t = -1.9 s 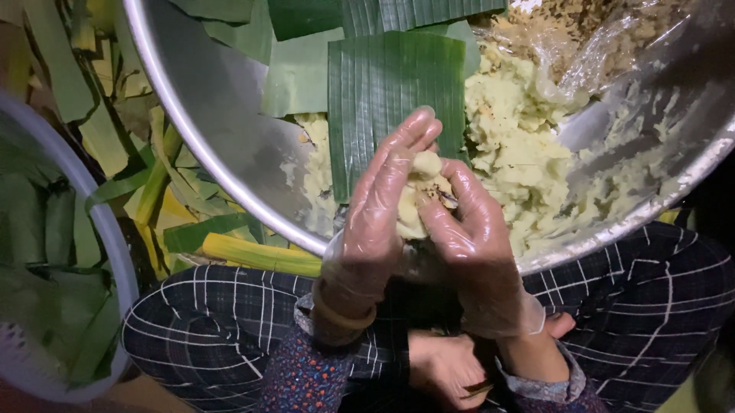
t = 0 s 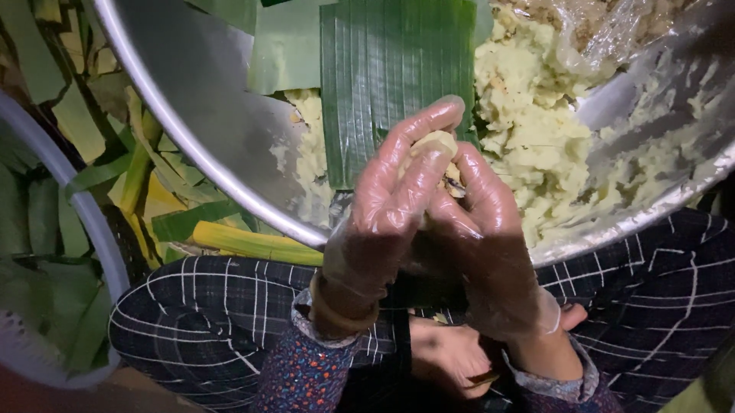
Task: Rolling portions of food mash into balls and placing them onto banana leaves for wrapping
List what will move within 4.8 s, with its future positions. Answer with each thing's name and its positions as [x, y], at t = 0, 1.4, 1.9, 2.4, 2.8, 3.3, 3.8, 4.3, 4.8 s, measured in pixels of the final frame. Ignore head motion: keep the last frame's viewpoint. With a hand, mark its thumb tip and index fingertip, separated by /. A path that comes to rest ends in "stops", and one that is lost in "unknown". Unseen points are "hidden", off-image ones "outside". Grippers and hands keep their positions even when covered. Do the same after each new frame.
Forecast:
left hand: [443, 151]/[465, 107] [439, 153]/[467, 109] [441, 150]/[466, 111] [446, 151]/[466, 112] [448, 151]/[467, 122] stops
right hand: [461, 164]/[452, 171] [463, 163]/[428, 164] [451, 165]/[401, 163] [474, 156]/[436, 154] [479, 160]/[422, 152] [490, 187]/[460, 175] [441, 171]/[450, 189] [429, 178]/[445, 192] [466, 163]/[463, 175]

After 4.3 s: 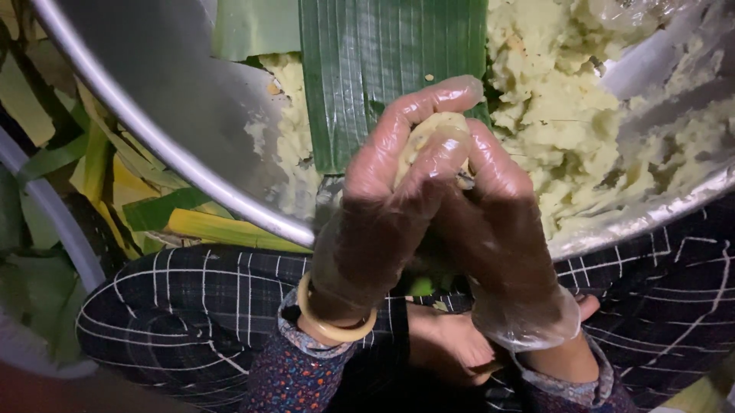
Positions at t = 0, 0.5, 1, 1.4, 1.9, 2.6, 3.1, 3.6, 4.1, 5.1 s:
pale yellow mash ball: [435, 146] [434, 143] [433, 146] [435, 145] [435, 144] [427, 140] [411, 187] [411, 161] [367, 153] [391, 130]
left hand: [458, 141]/[475, 94] [457, 141]/[474, 93] [454, 144]/[472, 96] [457, 142]/[474, 96] [457, 143]/[472, 96] [444, 137]/[461, 79] [423, 116]/[436, 90] [449, 144]/[449, 96] [354, 108]/[358, 80] [359, 95]/[389, 45]
right hand: [429, 161]/[447, 177] [473, 142]/[469, 156] [416, 162]/[445, 180] [425, 162]/[460, 188] [420, 173]/[448, 188] [427, 179]/[417, 145] [412, 172]/[408, 151] [440, 180]/[421, 168] outside [400, 148]/[388, 123]

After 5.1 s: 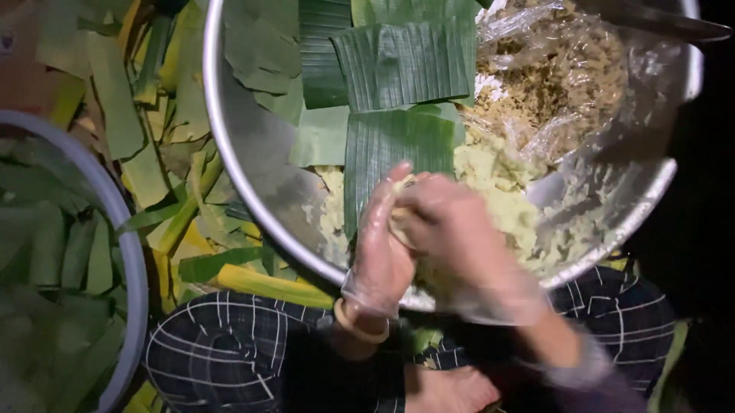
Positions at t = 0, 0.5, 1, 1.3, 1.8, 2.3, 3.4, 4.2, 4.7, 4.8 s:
pale yellow mash ball: [401, 212] [411, 206] [408, 232] [410, 230] [462, 216] [458, 212] [390, 174] [395, 194] [397, 185] [402, 200]
square dark green banana leaf: [400, 158] [400, 158] [400, 158] [400, 158] [400, 158] [397, 170] [412, 157] [427, 195] [421, 194] [422, 209]
left hand: [385, 190]/[400, 166] [406, 212]/[386, 162] [378, 195]/[398, 166] [409, 211]/[410, 185] [372, 163]/[340, 153] [373, 164]/[342, 138] [375, 183]/[384, 169] [323, 154]/[360, 166] [336, 195]/[351, 192] [397, 193]/[387, 160]
right hand: [406, 222]/[399, 208] [408, 224]/[413, 176] [414, 242]/[413, 179] [408, 246]/[409, 234] [466, 231]/[477, 196] [465, 235]/[471, 177] [395, 224]/[383, 178] [414, 219]/[424, 211] [392, 223]/[419, 194] [401, 233]/[388, 195]

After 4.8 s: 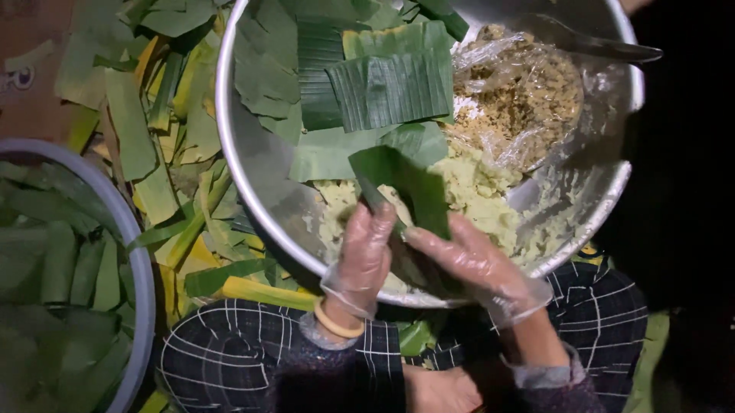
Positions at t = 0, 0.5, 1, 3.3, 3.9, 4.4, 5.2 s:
square dark green banana leaf: [411, 212] [357, 224] [350, 258] hidden hidden hidden hidden
left hand: [389, 201]/[378, 174] [323, 203]/[347, 194] [329, 234]/[360, 208] [316, 190]/[297, 143] [388, 236]/[390, 223] [378, 228]/[384, 213] [384, 208]/[402, 190]
right hand: [394, 232]/[381, 202] [353, 256]/[362, 220] [345, 287]/[334, 233] [632, 268]/[667, 244] [406, 256]/[424, 252] [482, 278]/[477, 219] [403, 260]/[378, 220]

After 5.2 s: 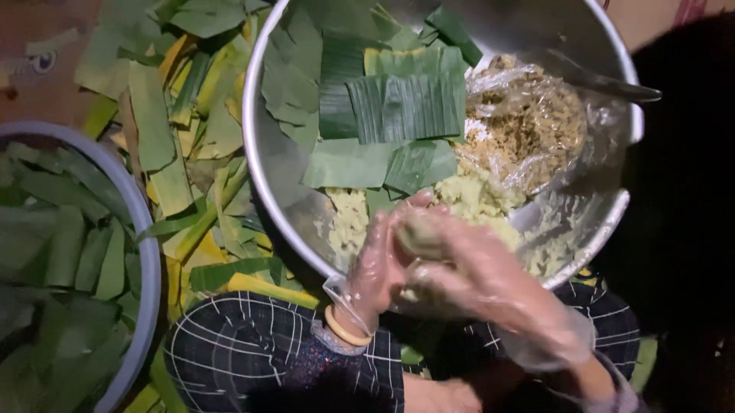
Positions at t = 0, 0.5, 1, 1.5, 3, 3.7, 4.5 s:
pale yellow mash ball: [416, 239] [395, 245] [413, 254] [403, 246] [427, 237] [394, 242] [404, 225]
left hand: [399, 215]/[415, 201] [393, 217]/[395, 204] [416, 236]/[434, 213] [387, 221]/[383, 192] [419, 228]/[424, 195] [400, 229]/[402, 215] [388, 205]/[406, 182]
right hand: [414, 266]/[392, 226] [438, 292]/[440, 273] [418, 292]/[410, 239] [417, 266]/[417, 215] [403, 252]/[395, 213] [493, 156]/[496, 158] [393, 242]/[409, 195]

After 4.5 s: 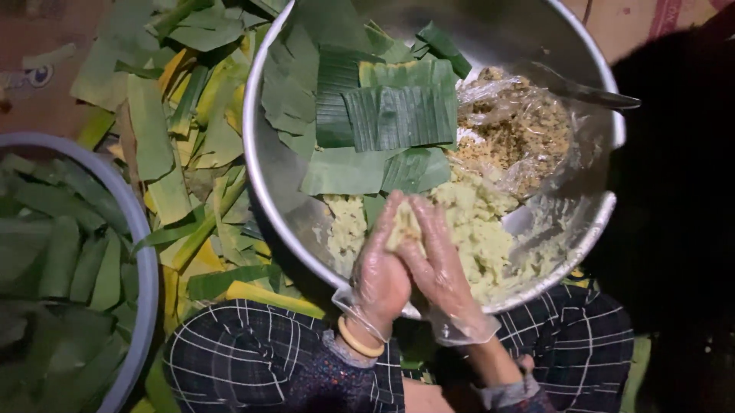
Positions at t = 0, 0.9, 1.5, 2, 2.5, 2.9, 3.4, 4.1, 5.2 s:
ribbed dark green banana leaf: [401, 117] [401, 117] [401, 117] [401, 117] [401, 117] [401, 117] [399, 118] [413, 204] [423, 245]
pale yellow mash ball: [404, 229] [391, 240] [385, 241] [415, 231] [412, 265] [396, 265] [464, 235] [469, 250] hidden
left hand: [388, 210]/[405, 188] [367, 219]/[382, 207] [389, 221]/[398, 208] [382, 232]/[403, 201] [354, 228]/[409, 208] [371, 219]/[354, 207] [377, 123]/[333, 116] [398, 232]/[372, 174] [405, 266]/[402, 244]
right hand: [394, 246]/[409, 199] [462, 161]/[458, 149] [375, 253]/[379, 246] [413, 245]/[420, 200] [430, 252]/[435, 208] [419, 274]/[412, 264] [459, 235]/[451, 212] [482, 236]/[481, 220] [404, 272]/[403, 238]

